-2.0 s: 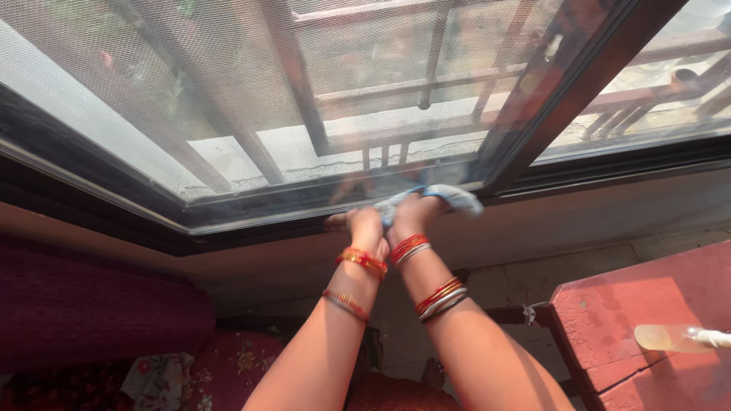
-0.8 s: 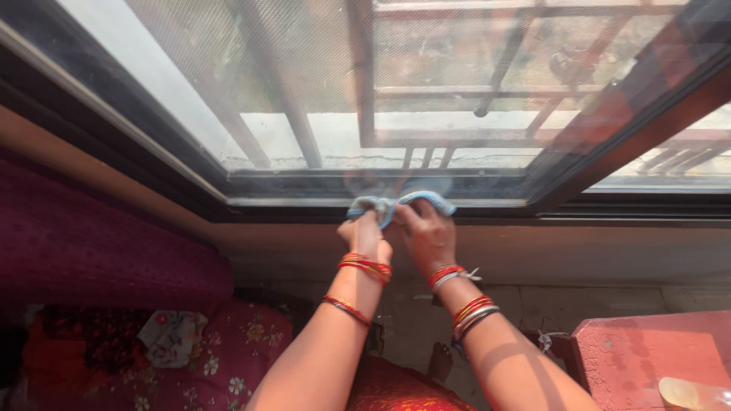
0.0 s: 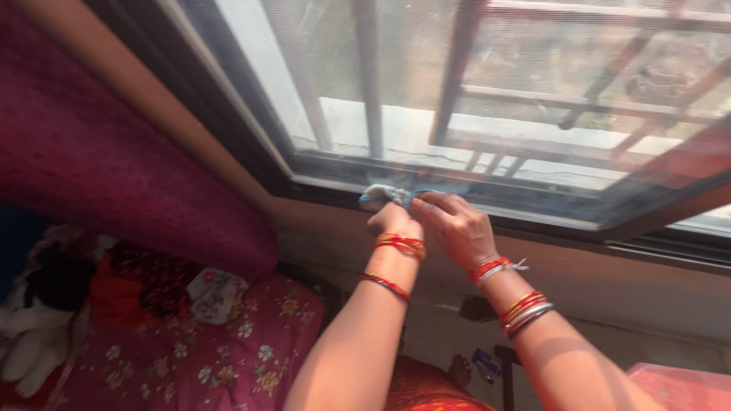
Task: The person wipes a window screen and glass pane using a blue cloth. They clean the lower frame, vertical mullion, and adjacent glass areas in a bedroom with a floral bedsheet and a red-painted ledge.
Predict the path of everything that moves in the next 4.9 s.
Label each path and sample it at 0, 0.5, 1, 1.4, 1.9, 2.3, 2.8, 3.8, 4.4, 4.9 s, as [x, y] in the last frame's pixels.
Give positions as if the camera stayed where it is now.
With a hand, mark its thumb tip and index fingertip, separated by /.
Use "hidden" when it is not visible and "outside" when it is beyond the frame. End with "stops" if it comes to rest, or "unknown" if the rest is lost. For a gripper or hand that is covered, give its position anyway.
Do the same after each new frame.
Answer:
blue and white cloth: [394, 198] [345, 184] [314, 180] [325, 180] [358, 183] [311, 178] [338, 182] [467, 211] [497, 216] [532, 221]
left hand: [396, 196]/[396, 197] [327, 187]/[324, 188] [296, 185]/[301, 183] [310, 185]/[310, 184] [339, 188]/[337, 191] [290, 181]/[291, 185] [318, 186]/[323, 192] [446, 208]/[442, 202] [468, 219]/[457, 217] [501, 223]/[486, 219]
right hand: [425, 215]/[417, 201] [368, 222]/[342, 196] [319, 224]/[305, 194] [326, 221]/[316, 193] [362, 223]/[353, 199] [319, 217]/[306, 194] [342, 224]/[331, 199] [459, 235]/[460, 220] [482, 241]/[487, 225] [517, 245]/[523, 229]

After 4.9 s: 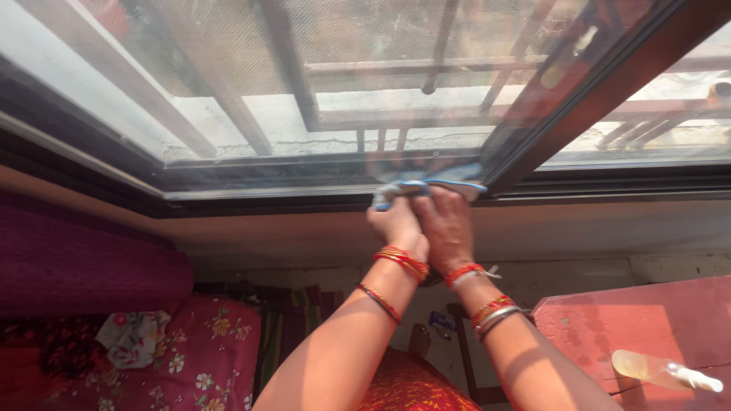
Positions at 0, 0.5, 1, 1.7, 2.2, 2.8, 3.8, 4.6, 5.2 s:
blue and white cloth: [427, 188] [421, 191] [456, 191] [454, 192] [422, 191] [461, 191] [472, 191] [381, 199] [304, 201]
left hand: [403, 197]/[389, 196] [394, 197]/[385, 198] [439, 199]/[431, 197] [440, 201]/[428, 200] [401, 203]/[389, 197] [448, 205]/[438, 197] [458, 202]/[445, 196] [365, 204]/[358, 198] [291, 207]/[284, 201]
right hand: [416, 217]/[416, 200] [415, 220]/[413, 203] [451, 209]/[456, 199] [454, 210]/[457, 202] [416, 213]/[417, 201] [461, 208]/[463, 201] [475, 211]/[473, 201] [383, 220]/[372, 207] [304, 226]/[286, 211]

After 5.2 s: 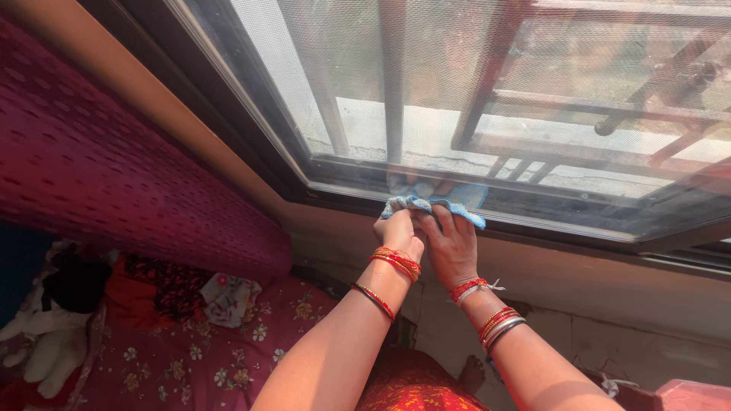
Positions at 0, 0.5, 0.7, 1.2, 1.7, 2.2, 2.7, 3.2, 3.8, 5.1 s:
blue and white cloth: [432, 208] [465, 214] [490, 220] [510, 232] [611, 264] [665, 262] [703, 248] [684, 247] [695, 263] outside
left hand: [413, 210]/[408, 202] [444, 218]/[441, 208] [470, 225]/[468, 215] [444, 229]/[451, 232] [549, 249]/[533, 248] [536, 246]/[536, 253] [569, 228]/[520, 224] [627, 200]/[532, 212] [625, 208]/[530, 222] outside
right hand: [428, 231]/[419, 213] [455, 237]/[456, 223] [474, 240]/[475, 223] [492, 249]/[490, 238] [598, 263]/[635, 260] [654, 245]/[695, 261] [680, 236]/outside [656, 235]/outside [661, 249]/outside outside

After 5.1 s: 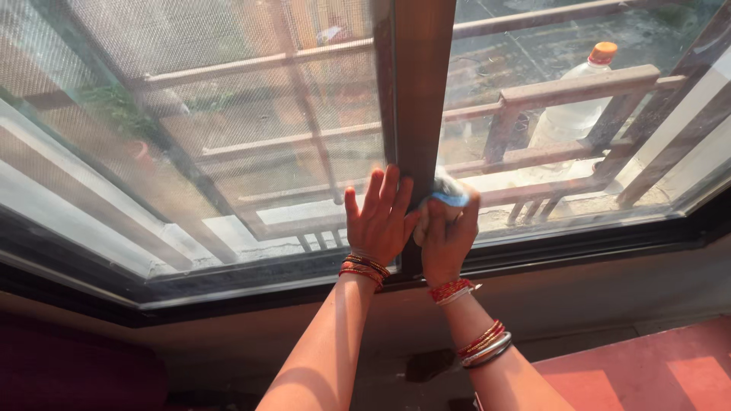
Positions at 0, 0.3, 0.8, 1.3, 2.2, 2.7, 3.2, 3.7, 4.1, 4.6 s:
blue and white cloth: [445, 194] [445, 191] [434, 188] [441, 133] [434, 223] [429, 225] [427, 251] stops
right hand: [437, 196]/[452, 188] [442, 196]/[440, 185] [444, 196]/[439, 152] [442, 141]/[457, 103] [425, 233]/[435, 206] [418, 236]/[432, 214] [431, 257]/[432, 240] [436, 259]/[435, 245] [425, 264]/[421, 248] [439, 267]/[437, 246]

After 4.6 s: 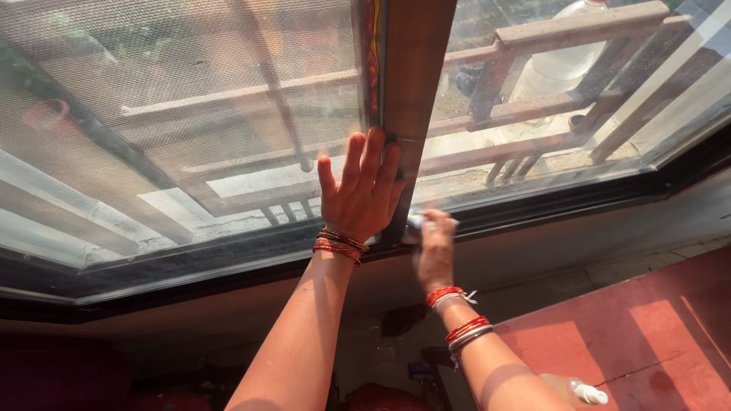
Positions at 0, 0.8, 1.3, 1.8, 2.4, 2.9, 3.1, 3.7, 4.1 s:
blue and white cloth: [413, 225] [443, 160] [437, 144] [430, 146] [433, 131] [434, 123] [448, 79] [439, 75] [435, 93]
left hand: [402, 179]/[391, 143] [400, 180]/[392, 146] [399, 183]/[392, 146] [396, 188]/[392, 152] [397, 189]/[391, 154] [395, 187]/[390, 149] [400, 151]/[383, 107] [402, 97]/[378, 25] [398, 105]/[383, 38]
right hand: [426, 241]/[423, 219] [434, 183]/[445, 153] [432, 176]/[437, 145] [422, 166]/[424, 125] [408, 162]/[430, 113] [426, 141]/[416, 150] [423, 122]/[449, 82] [434, 84]/[446, 37] [429, 130]/[443, 86]

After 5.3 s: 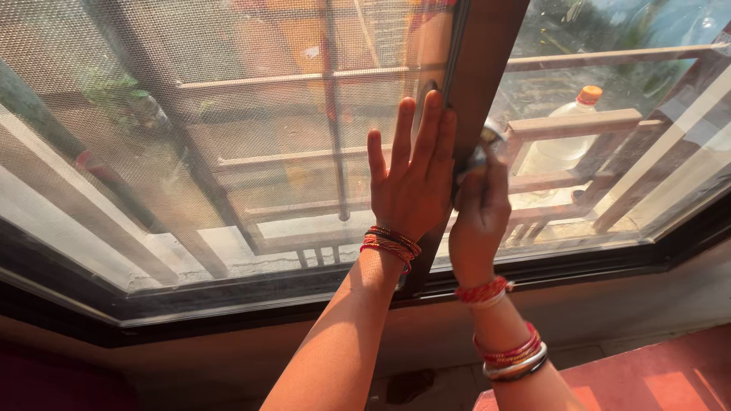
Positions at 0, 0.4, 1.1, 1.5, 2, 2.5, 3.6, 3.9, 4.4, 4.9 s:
blue and white cloth: [481, 153] [521, 49] [504, 85] [504, 98] [500, 109] [510, 93] [510, 90] [487, 146] [487, 151] [484, 143]
left hand: [441, 152]/[447, 108] [453, 151]/[448, 107] [456, 160]/[452, 113] [452, 159]/[451, 113] [459, 164]/[454, 115] [449, 162]/[454, 117] [450, 162]/[454, 117] [450, 158]/[454, 114] [456, 159]/[457, 115] [445, 155]/[451, 112]
right hand: [475, 172]/[481, 141] [505, 87]/[547, 22] [505, 113]/[514, 64] [503, 111]/[504, 81] [490, 144]/[506, 97] [511, 126]/[528, 79] [514, 117]/[527, 72] [492, 163]/[488, 129] [497, 159]/[496, 129] [499, 158]/[496, 126]

